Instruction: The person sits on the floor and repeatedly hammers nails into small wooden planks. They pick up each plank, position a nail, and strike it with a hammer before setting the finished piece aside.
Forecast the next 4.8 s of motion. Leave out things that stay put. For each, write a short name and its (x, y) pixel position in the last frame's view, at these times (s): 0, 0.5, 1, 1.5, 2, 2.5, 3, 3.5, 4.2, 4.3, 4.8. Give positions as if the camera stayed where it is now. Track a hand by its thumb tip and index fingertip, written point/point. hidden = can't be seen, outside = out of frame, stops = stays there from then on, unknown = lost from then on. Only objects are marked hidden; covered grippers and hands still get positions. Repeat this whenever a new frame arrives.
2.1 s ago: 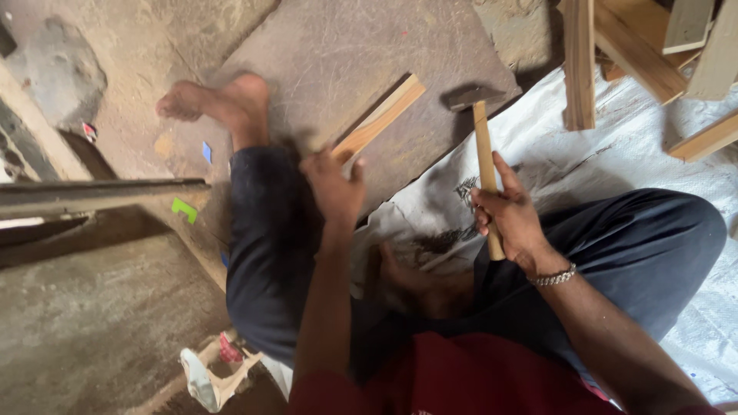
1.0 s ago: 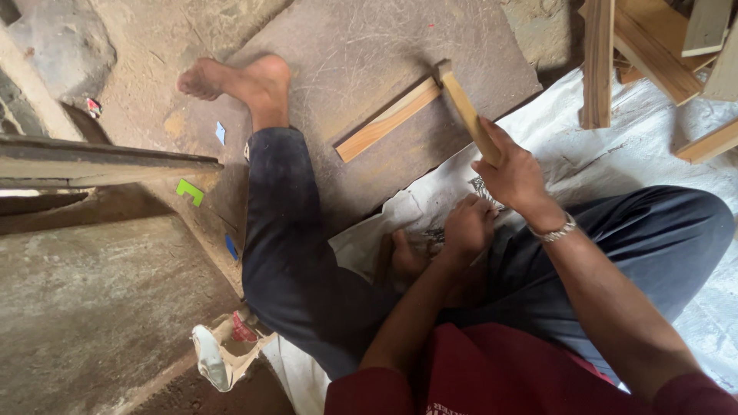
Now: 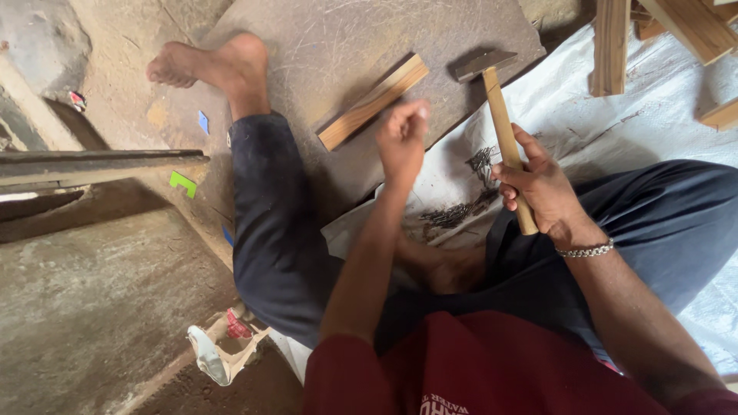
wooden-handled hammer: (504, 129) (500, 125) (492, 118) (442, 87) (442, 92) (474, 74) (486, 122) (491, 134) (493, 125) (492, 125) (455, 103)
small wooden plank: (372, 103) (372, 103) (372, 103) (357, 109) (359, 112) (362, 112) (364, 113) (364, 116) (378, 103) (371, 105) (371, 105)
small metal nail: (422, 106) (414, 63) (414, 60) (415, 65) (416, 66) (416, 68) hidden hidden hidden hidden hidden
left hand: (426, 112)/(426, 106) (411, 61)/(411, 51) (414, 63)/(414, 51) (415, 67)/(382, 33) (417, 70)/(379, 34) (402, 76)/(376, 41) (417, 84)/(401, 56) (328, 88)/(300, 79) (397, 108)/(371, 91) (417, 124)/(398, 107) (480, 201)/(478, 195)
right hand: (494, 172)/(509, 127) (491, 172)/(510, 125) (485, 169)/(510, 115) (455, 149)/(459, 98) (458, 147)/(458, 99) (459, 139)/(468, 100) (483, 181)/(497, 134) (485, 186)/(505, 137) (482, 179)/(506, 129) (483, 178)/(504, 128) (463, 160)/(469, 108)

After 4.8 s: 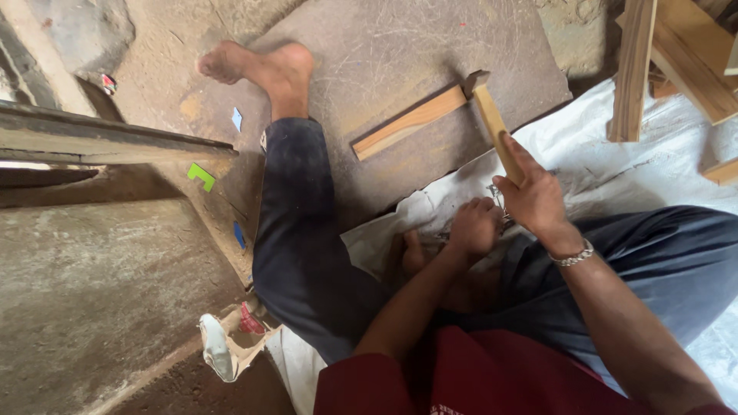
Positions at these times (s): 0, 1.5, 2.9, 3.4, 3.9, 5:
wooden-handled hammer: (495, 124) (525, 135) (493, 100) (484, 97) (549, 78) (520, 165)
small wooden plank: (409, 121) (409, 121) (402, 117) (404, 119) (408, 121) (553, 44)
left hand: (500, 221)/(499, 215) (456, 84)/(456, 77) (453, 87)/(434, 57) (454, 90)/(433, 60) (447, 97)/(424, 60) (555, 59)/(553, 30)
right hand: (495, 178)/(508, 130) (513, 187)/(537, 140) (496, 162)/(506, 118) (496, 162)/(502, 116) (513, 146)/(543, 107) (510, 196)/(528, 159)

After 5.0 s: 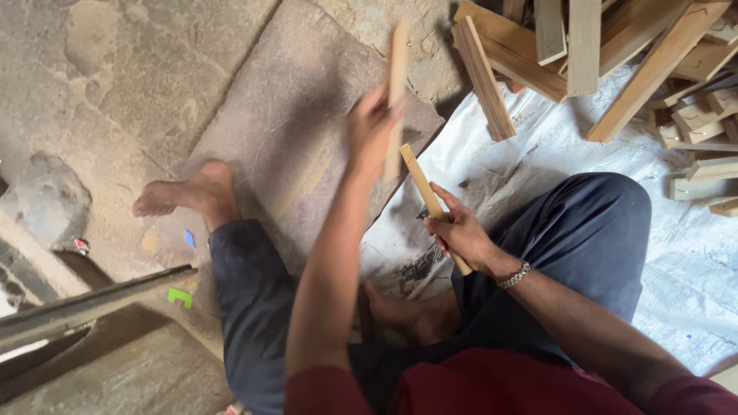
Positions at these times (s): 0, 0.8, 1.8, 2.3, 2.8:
wooden-handled hammer: (428, 194) (467, 164) (422, 176) (417, 181) (366, 207)
small colourful packet: hidden hidden (380, 224) (379, 228) (369, 263)
left hand: (405, 107)/(396, 85) (385, 220)/(373, 206) (381, 242)/(372, 233) (374, 239)/(370, 237) (350, 275)/(349, 273)
right hand: (428, 225)/(435, 185) (454, 203)/(469, 179) (429, 223)/(439, 187) (427, 227)/(435, 192) (384, 259)/(385, 216)

